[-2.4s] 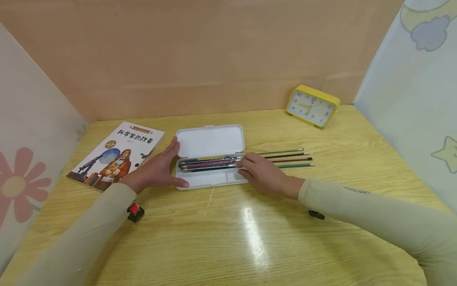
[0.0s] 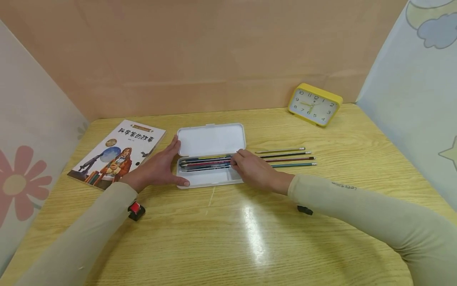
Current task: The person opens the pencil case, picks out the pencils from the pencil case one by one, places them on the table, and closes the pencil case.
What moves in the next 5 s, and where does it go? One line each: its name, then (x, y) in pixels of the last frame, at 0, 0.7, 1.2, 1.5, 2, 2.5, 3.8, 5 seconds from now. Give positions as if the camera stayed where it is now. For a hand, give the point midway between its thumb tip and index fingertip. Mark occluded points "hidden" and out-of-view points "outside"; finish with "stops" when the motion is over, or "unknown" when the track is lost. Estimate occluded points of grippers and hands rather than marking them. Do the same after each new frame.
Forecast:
black and white striped pencil: (212, 165) (225, 167) (260, 173) (272, 173) (284, 170) stops
right hand: (237, 168) (262, 169) (289, 174) (303, 174) (314, 172) (314, 173) (288, 162) (243, 160)

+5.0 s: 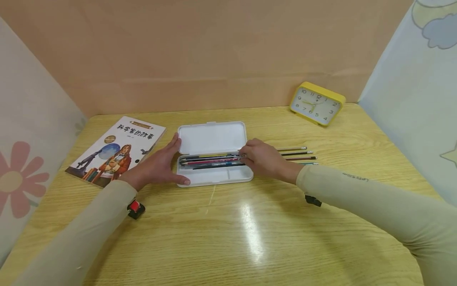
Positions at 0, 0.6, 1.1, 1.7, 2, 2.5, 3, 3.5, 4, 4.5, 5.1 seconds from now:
blue striped pencil: (212, 156) (212, 156) (211, 157) (214, 158) (220, 160) (243, 168) (269, 173) (289, 177) (291, 179) (292, 178) (285, 179)
right hand: (244, 159) (244, 160) (242, 160) (246, 161) (253, 162) (276, 170) (303, 174) (324, 179) stops

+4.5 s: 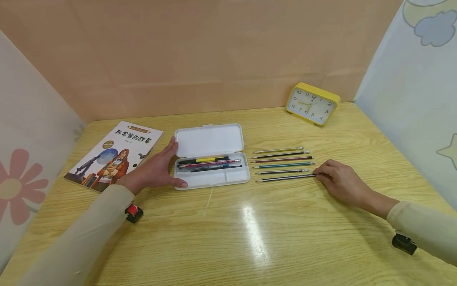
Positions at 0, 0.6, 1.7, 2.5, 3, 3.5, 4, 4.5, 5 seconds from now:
red striped pencil: (209, 164) (209, 164) (209, 164) (209, 164) (209, 164) (209, 163) (212, 161) (234, 163) (258, 172)
right hand: (322, 178) (320, 177) (254, 165) (237, 162) (236, 163) (237, 163) (242, 162) (266, 166) (291, 174)

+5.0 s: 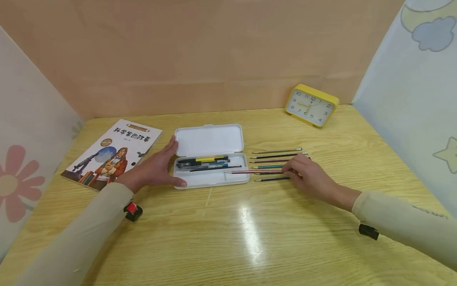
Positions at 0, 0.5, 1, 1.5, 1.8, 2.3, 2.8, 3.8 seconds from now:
red striped pencil: (258, 172) (275, 181) (283, 185) stops
right hand: (290, 174) (308, 184) (315, 186) (318, 185) (318, 185) (317, 180) (285, 146) (243, 123)

